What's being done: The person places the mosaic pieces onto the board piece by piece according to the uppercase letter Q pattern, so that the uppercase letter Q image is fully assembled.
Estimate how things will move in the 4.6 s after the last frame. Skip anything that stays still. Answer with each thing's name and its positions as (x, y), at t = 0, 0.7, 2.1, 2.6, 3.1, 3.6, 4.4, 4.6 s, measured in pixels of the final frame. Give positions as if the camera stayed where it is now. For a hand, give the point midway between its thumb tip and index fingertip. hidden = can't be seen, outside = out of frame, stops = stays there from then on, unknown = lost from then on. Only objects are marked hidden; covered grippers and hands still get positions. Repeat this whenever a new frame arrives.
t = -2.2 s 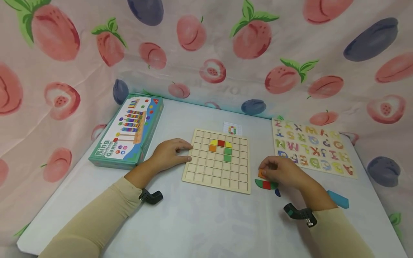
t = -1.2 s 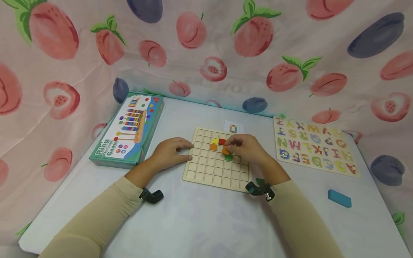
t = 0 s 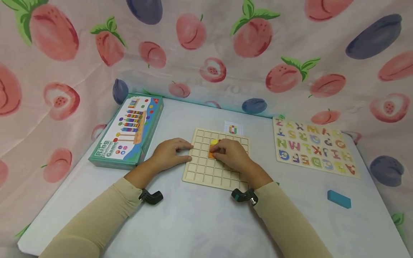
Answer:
green quarter-circle mosaic tile: (260, 183) (260, 183) (257, 180) (239, 168) (214, 162) stops
right hand: (213, 153) (232, 155) (258, 176) (239, 165) (215, 159) (212, 160) (222, 158) (232, 161)

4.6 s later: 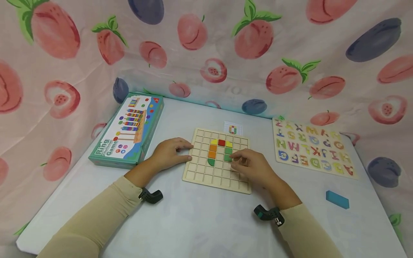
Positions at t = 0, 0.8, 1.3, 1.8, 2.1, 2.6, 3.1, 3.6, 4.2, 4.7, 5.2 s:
red square mosaic tile: hidden (267, 185) (266, 184) (249, 170) (232, 164) (219, 164) stops
green quarter-circle mosaic tile: (275, 185) (275, 185) (275, 185) (275, 185) (275, 185) (275, 185) (275, 185) (275, 185) (275, 185) (273, 184) (256, 176)
right hand: (232, 161) (266, 183) (267, 181) (251, 166) (233, 160) (220, 161) (219, 164) (240, 163) (270, 182) (271, 183) (258, 172)

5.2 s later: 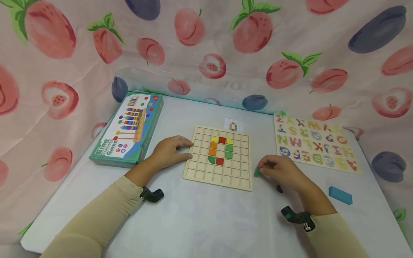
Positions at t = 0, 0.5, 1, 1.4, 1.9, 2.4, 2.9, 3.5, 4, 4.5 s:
green quarter-circle mosaic tile: (257, 173) (231, 164) (227, 163) stops
small dark blue mosaic tile: (279, 189) (279, 189) (279, 189) (279, 189) (279, 189) (279, 189) (279, 189) (278, 187) (261, 179) (233, 172)
right hand: (260, 169) (234, 161) (228, 160) (227, 160) (234, 158) (258, 164) (276, 180) (278, 188) (262, 179) (234, 173)

